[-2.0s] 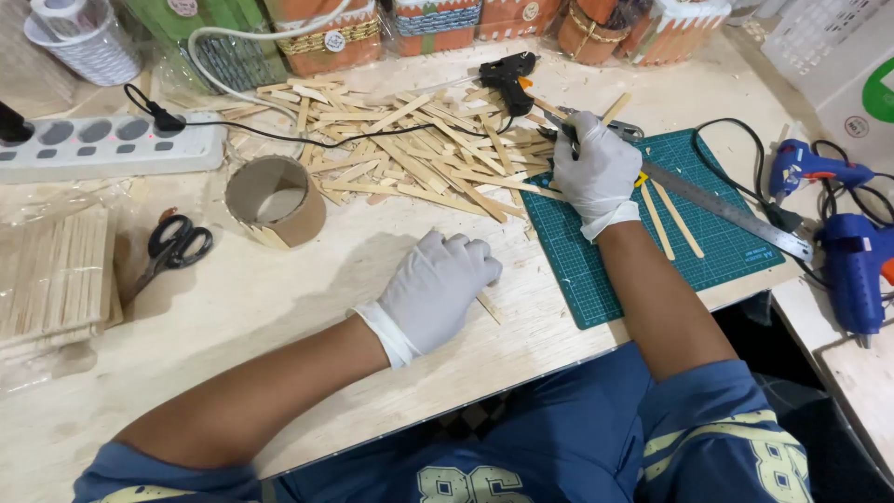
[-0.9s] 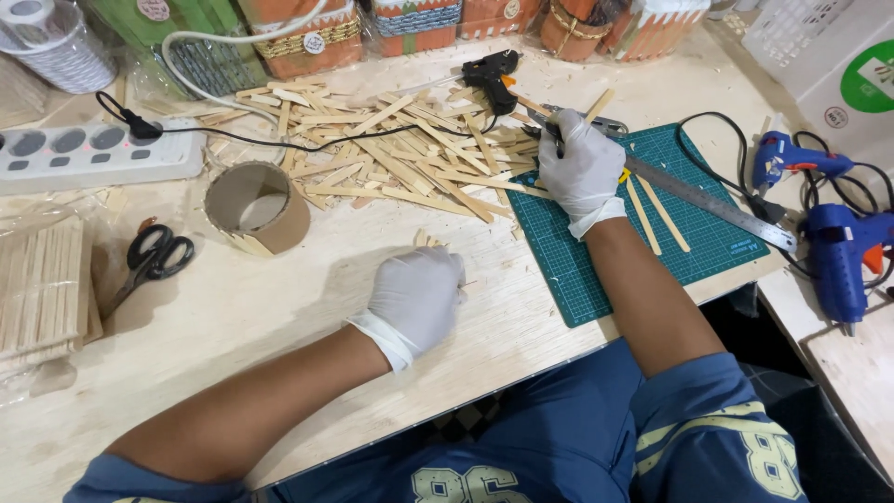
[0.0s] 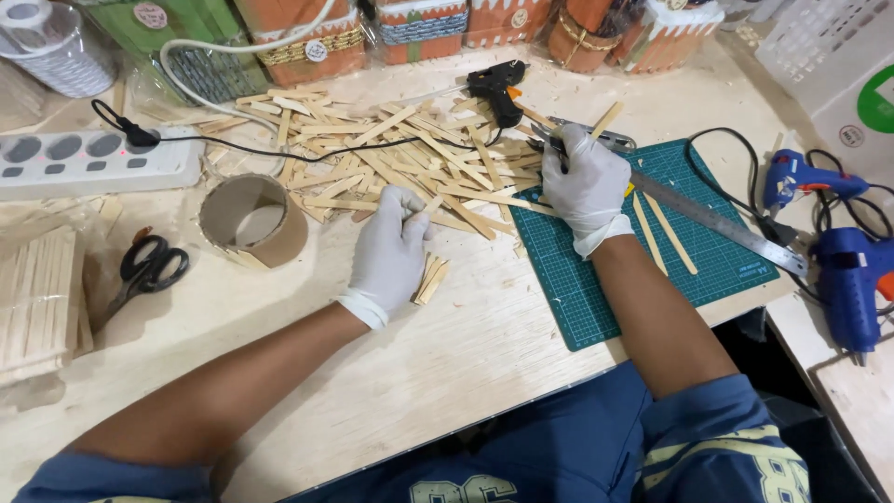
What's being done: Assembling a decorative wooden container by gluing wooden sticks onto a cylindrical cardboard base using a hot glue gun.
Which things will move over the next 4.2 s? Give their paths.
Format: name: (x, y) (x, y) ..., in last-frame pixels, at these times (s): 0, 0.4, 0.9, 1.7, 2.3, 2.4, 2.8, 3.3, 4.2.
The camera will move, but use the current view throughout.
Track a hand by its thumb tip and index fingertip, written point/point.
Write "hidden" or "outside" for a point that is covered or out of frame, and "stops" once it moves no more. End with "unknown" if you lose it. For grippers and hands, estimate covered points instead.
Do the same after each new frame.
black and yellow utility knife: (559, 149) (558, 148) (547, 147) (527, 169) (527, 175) (529, 174) (562, 148) (538, 174) (525, 175)
short pointed wooden stick: (427, 210) (462, 234) (492, 149) (508, 170) (515, 178) (518, 180) (532, 190) (508, 178) (508, 175)
left hand: (422, 216)/(422, 213) (458, 240)/(459, 235) (489, 162)/(494, 148) (510, 171)/(522, 178) (515, 178)/(525, 182) (518, 181)/(528, 189) (528, 199)/(542, 210) (504, 181)/(512, 199) (515, 174)/(520, 183)
right hand: (551, 152)/(558, 142) (549, 152)/(556, 140) (548, 152)/(540, 147) (539, 166)/(531, 175) (536, 175)/(537, 182) (536, 174)/(539, 181) (571, 144)/(567, 154) (520, 167)/(524, 163) (538, 166)/(529, 182)

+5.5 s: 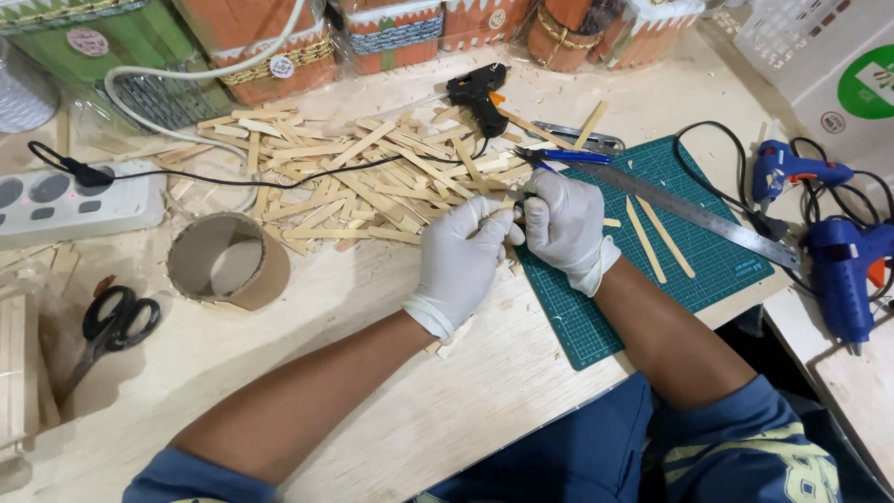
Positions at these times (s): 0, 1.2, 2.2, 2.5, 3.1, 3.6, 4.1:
black and yellow utility knife: (521, 208) (523, 205) (558, 162) (545, 177) (521, 207) (556, 140) (533, 195)
short pointed wooden stick: (506, 205) (502, 200) (543, 228) (501, 197) (506, 206) (524, 218) (504, 196)
left hand: (507, 212)/(516, 215) (506, 211)/(517, 216) (540, 240)/(554, 248) (507, 207)/(513, 204) (509, 216)/(520, 227) (522, 229)/(536, 241) (505, 210)/(504, 208)
right hand: (536, 199)/(527, 203) (548, 206)/(531, 205) (566, 166)/(554, 177) (566, 192)/(549, 197) (533, 213)/(524, 214) (574, 146)/(567, 156) (506, 198)/(514, 190)

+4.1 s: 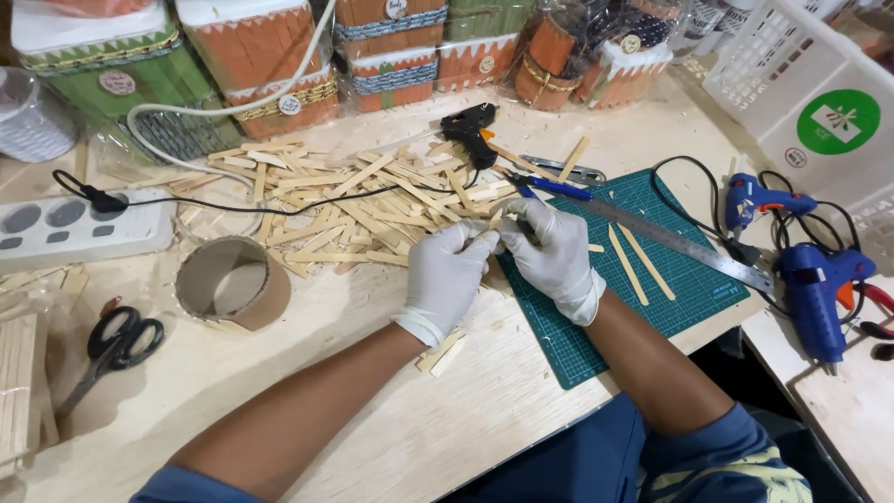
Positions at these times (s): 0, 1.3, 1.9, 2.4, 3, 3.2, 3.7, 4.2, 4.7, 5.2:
black and yellow utility knife: (520, 221) (512, 229) (556, 175) (584, 152) (598, 152) (610, 160) (611, 163) (606, 167) (609, 208) (604, 226)
short pointed wooden stick: (493, 222) (497, 235) (492, 219) (468, 211) (459, 214) (462, 216) (466, 216) (468, 217) (462, 202) (426, 275)
left hand: (494, 235)/(493, 233) (501, 237)/(509, 243) (501, 235)/(491, 225) (475, 224)/(475, 211) (465, 227)/(465, 214) (469, 229)/(471, 219) (471, 233)/(473, 222) (473, 234)/(475, 222) (468, 214)/(471, 205) (444, 276)/(433, 262)
right hand: (494, 224)/(502, 216) (521, 230)/(517, 233) (544, 175)/(555, 172) (583, 159)/(583, 149) (596, 164)/(589, 180) (604, 167)/(599, 164) (620, 145)/(606, 139) (606, 184)/(594, 176) (623, 224)/(615, 208) (611, 233)/(624, 199)

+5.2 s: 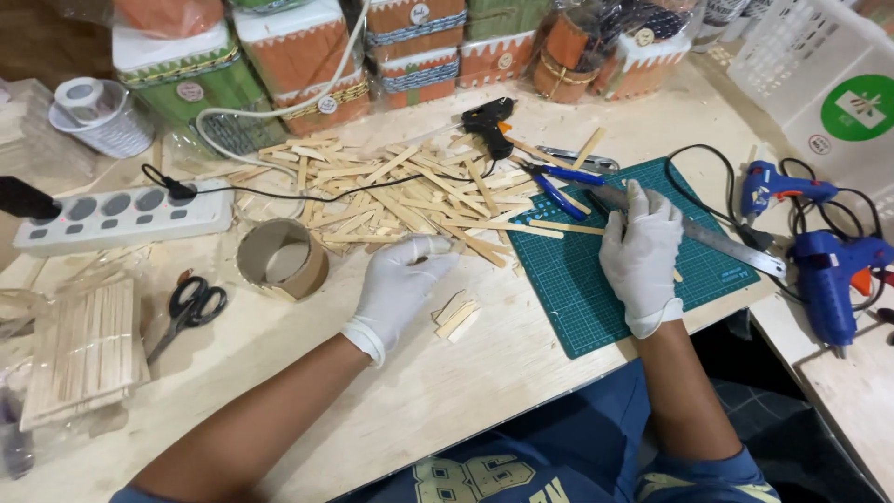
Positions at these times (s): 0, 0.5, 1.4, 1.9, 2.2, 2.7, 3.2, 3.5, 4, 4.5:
cardboard cylinder base: (282, 258) (282, 258) (338, 271) (356, 283) stops
black hot glue gun: (487, 123) (487, 123) (487, 123) (483, 119) (489, 118) (486, 77) (505, 78) (479, 84) (465, 88) (559, 62)
black and yellow utility knife: (612, 212) (620, 233) stops
short pointed wooden stick: (444, 254) hidden hidden hidden (491, 282) (525, 259) (372, 60) (440, 128) (426, 126) (402, 135)
left hand: (460, 254)/(451, 243) (407, 288)/(410, 247) (352, 293)/(361, 279) (453, 315)/(464, 314) (486, 305)/(471, 288) (494, 257)/(506, 251) (367, 86)/(367, 78) (433, 140)/(434, 127) (426, 141)/(432, 134) (397, 143)/(396, 132)
right hand: (618, 219)/(631, 187) (499, 305)/(490, 292) (519, 240)/(513, 231) (456, 150)/(502, 147) (505, 152)/(515, 132) (494, 121)/(512, 84) (502, 105)/(502, 101) (491, 114)/(470, 107) (479, 125)/(458, 111) (540, 79)/(512, 83)

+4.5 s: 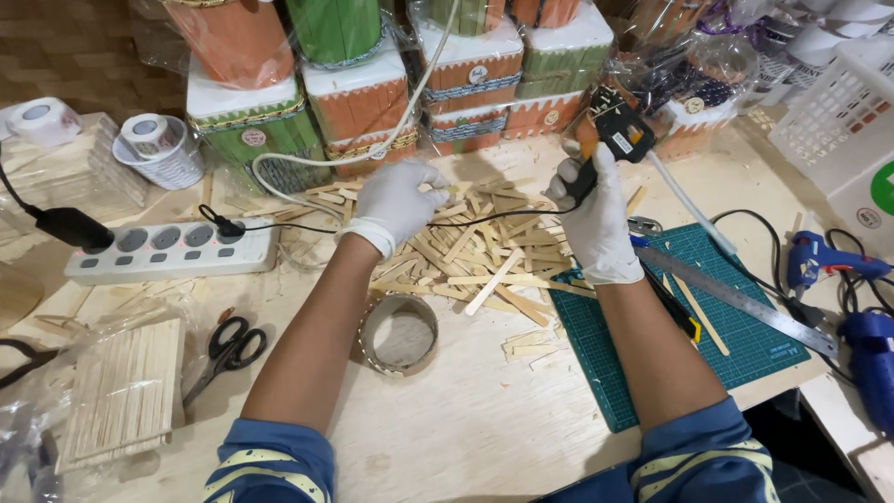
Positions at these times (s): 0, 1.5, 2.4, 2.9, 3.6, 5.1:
black hot glue gun: (615, 130) (536, 169) (539, 166) (537, 167) (534, 169) (553, 168)
short pointed wooden stick: (450, 189) (478, 141) (479, 143) (478, 144) (476, 142) (480, 128)
left hand: (445, 196)/(444, 184) (471, 170)/(464, 155) (471, 172)/(471, 158) (472, 172)/(468, 157) (471, 170)/(464, 157) (475, 157)/(467, 139)
right hand: (596, 147)/(565, 147) (527, 192)/(511, 200) (524, 191)/(519, 211) (521, 192)/(519, 214) (521, 194)/(512, 208) (544, 197)/(573, 172)

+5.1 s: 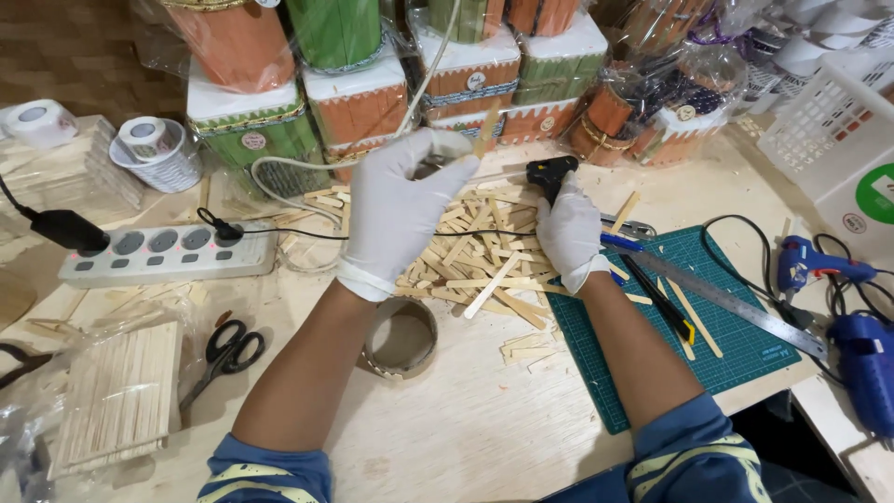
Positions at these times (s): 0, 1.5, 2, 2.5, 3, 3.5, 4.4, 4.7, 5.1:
cardboard cylinder base: (398, 337) (408, 340) (458, 306) (448, 250) (452, 258) (444, 241) stops
short pointed wooden stick: (486, 131) (519, 181) (517, 187) (469, 234) (460, 252) (450, 249) stops
left hand: (480, 159)/(473, 142) (413, 371)/(400, 357) (442, 347)/(436, 329) (463, 270)/(454, 247) (465, 280)/(459, 248) (455, 278)/(450, 249) (465, 273)/(460, 249) (459, 271)/(452, 244) (446, 262)/(439, 232)
right hand: (542, 201)/(571, 177) (523, 192)/(512, 188) (527, 204)/(527, 188) (493, 242)/(497, 229) (487, 251)/(486, 251) (484, 254)/(470, 254) (482, 262)/(466, 256) (479, 270)/(461, 258) (512, 240)/(497, 222)

